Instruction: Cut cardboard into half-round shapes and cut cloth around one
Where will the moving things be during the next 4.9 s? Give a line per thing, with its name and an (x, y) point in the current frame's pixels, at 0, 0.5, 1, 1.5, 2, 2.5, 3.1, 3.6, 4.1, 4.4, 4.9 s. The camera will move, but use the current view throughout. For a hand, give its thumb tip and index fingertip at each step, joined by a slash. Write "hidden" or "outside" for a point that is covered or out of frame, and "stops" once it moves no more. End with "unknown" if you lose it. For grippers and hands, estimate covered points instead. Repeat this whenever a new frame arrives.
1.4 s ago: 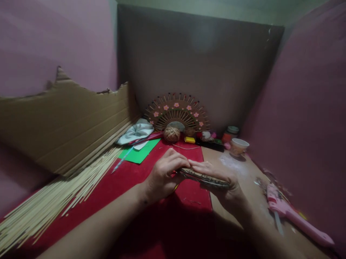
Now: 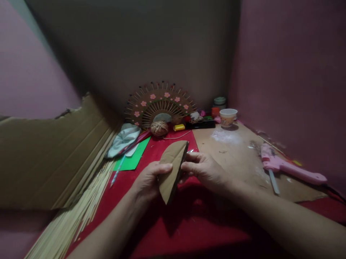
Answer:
half-round cardboard stack: (172, 169) (174, 168) (175, 168) (175, 170) (174, 169) (174, 169) (174, 166) (182, 161) (190, 174) (193, 169) (199, 161)
left hand: (172, 168)/(182, 166) (174, 167)/(182, 161) (176, 168)/(183, 165) (177, 168)/(183, 167) (175, 167)/(181, 164) (177, 169)/(183, 166) (178, 167)/(180, 162) (182, 173)/(181, 166) (180, 183)/(179, 182) (176, 179)/(175, 169) (176, 179)/(177, 173)
right hand: (180, 167)/(172, 158) (178, 173)/(172, 162) (178, 174)/(172, 160) (180, 176)/(175, 164) (189, 150)/(174, 157) (183, 167)/(174, 161) (182, 166)/(173, 162) (179, 176)/(174, 167) (184, 177)/(176, 172) (193, 169)/(185, 165) (199, 159)/(197, 155)

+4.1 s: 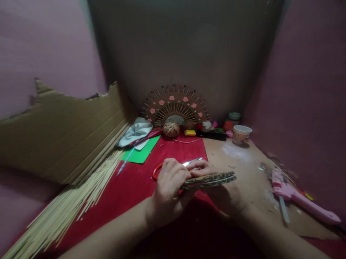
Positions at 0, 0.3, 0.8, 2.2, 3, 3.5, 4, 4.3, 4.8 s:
half-round cardboard stack: (209, 180) (215, 176) (220, 169) (217, 160) (225, 149) (224, 148) stops
scissors with yellow and red handles: (179, 168) (179, 168) (179, 168) (174, 153) (192, 169) stops
left hand: (196, 186)/(196, 185) (194, 181)/(196, 172) (192, 181)/(195, 176) (179, 166)/(173, 154) (186, 178)/(189, 158) (187, 177)/(188, 157) (185, 174)/(186, 157) (187, 174)/(186, 158) (187, 175)/(188, 170)
right hand: (202, 182)/(195, 175) (215, 176)/(208, 170) (221, 167)/(219, 163) (228, 161)/(225, 155) (236, 153)/(230, 145) (233, 149)/(232, 144) (228, 147)/(229, 145) (227, 146)/(231, 146) (226, 146)/(233, 145)

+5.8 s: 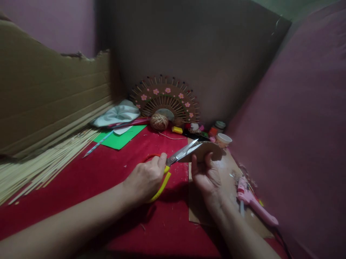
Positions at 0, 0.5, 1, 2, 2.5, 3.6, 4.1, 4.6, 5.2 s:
half-round cardboard stack: (203, 152) (202, 153) (199, 153) (201, 156) (203, 156) (197, 159) (195, 161) (193, 163) (192, 166)
scissors with yellow and red handles: (170, 161) (170, 161) (167, 160) (165, 161) (167, 161) (159, 164) (157, 163) (154, 163) (153, 163)
left hand: (164, 168)/(164, 156) (165, 168)/(166, 151) (162, 168)/(162, 157) (160, 168)/(162, 154) (162, 166)/(167, 146) (154, 171)/(159, 153) (151, 168)/(156, 151) (147, 169)/(152, 155) (146, 170)/(149, 157)
right hand: (206, 151)/(210, 149) (204, 151)/(209, 150) (203, 150)/(207, 149) (203, 154)/(207, 151) (206, 159)/(205, 152) (198, 161)/(199, 154) (195, 163)/(196, 155) (194, 163)/(193, 155) (193, 168)/(187, 160)

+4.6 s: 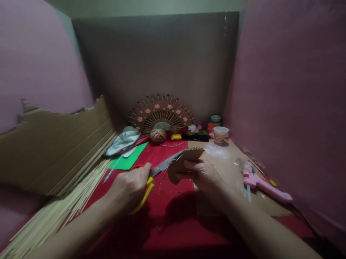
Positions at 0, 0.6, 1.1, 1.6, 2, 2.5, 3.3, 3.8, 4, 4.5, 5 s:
half-round cardboard stack: (184, 163) (182, 166) (180, 168) (178, 168) (178, 168) (177, 169) (178, 171) (180, 170) (180, 171) (180, 170) (183, 163)
scissors with yellow and red handles: (154, 172) (152, 173) (151, 173) (151, 172) (150, 173) (153, 172) (151, 169) (155, 166) (155, 165) (159, 165) (145, 141)
left hand: (149, 179)/(151, 166) (147, 180)/(148, 169) (142, 178)/(148, 163) (141, 176)/(148, 159) (142, 180)/(144, 170) (140, 174)/(146, 167) (143, 174)/(143, 168) (144, 167)/(149, 161) (146, 170)/(145, 167) (149, 170)/(147, 171) (141, 151)/(143, 142)
right hand: (183, 163)/(183, 156) (181, 167)/(178, 162) (177, 170)/(174, 165) (177, 172)/(174, 166) (176, 173)/(173, 167) (176, 173)/(174, 170) (173, 176)/(173, 176) (176, 174)/(177, 176) (176, 174)/(177, 175) (175, 172)/(178, 175) (180, 164)/(178, 159)

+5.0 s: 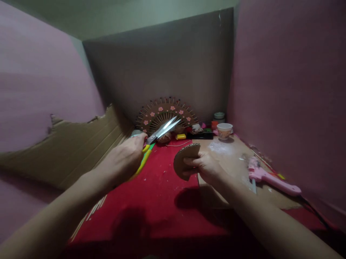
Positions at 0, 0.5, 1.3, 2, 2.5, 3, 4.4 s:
half-round cardboard stack: (185, 160) (184, 163) (183, 165) (191, 154) (186, 159) (182, 160) (185, 160)
scissors with yellow and red handles: (150, 141) (160, 165) (160, 158) (171, 148) stops
left hand: (147, 150)/(149, 142) (155, 171)/(158, 161) (154, 165)/(154, 164) (183, 161)/(177, 149) (181, 163)/(177, 151) (176, 162)/(173, 158) (176, 165)/(176, 154)
right hand: (183, 161)/(181, 156) (183, 162)/(180, 158) (183, 164)/(181, 161) (192, 151)/(194, 149) (186, 155)/(186, 154) (190, 152)/(185, 153) (182, 162)/(179, 156)

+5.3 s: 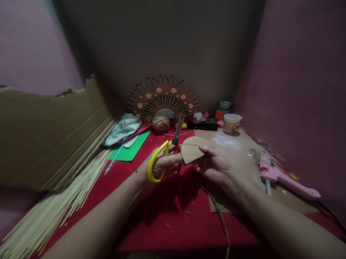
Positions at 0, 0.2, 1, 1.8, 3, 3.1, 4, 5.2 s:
half-round cardboard stack: (193, 150) (193, 151) (195, 157) (198, 153) (183, 157) (185, 159) (219, 131) (219, 132)
scissors with yellow and red handles: (174, 142) (173, 144) (175, 146) (167, 138) (166, 139) (167, 140) (183, 150) (191, 157)
left hand: (184, 157)/(180, 157) (185, 162)/(183, 160) (183, 167)/(184, 148) (182, 153)/(172, 145) (177, 155)/(177, 147) unknown
right hand: (198, 147)/(195, 147) (197, 149)/(193, 150) (192, 167)/(185, 157) (195, 159)/(188, 157) (200, 164)/(193, 170) (196, 162)/(188, 161) (225, 124)/(222, 121) (222, 127)/(223, 125)

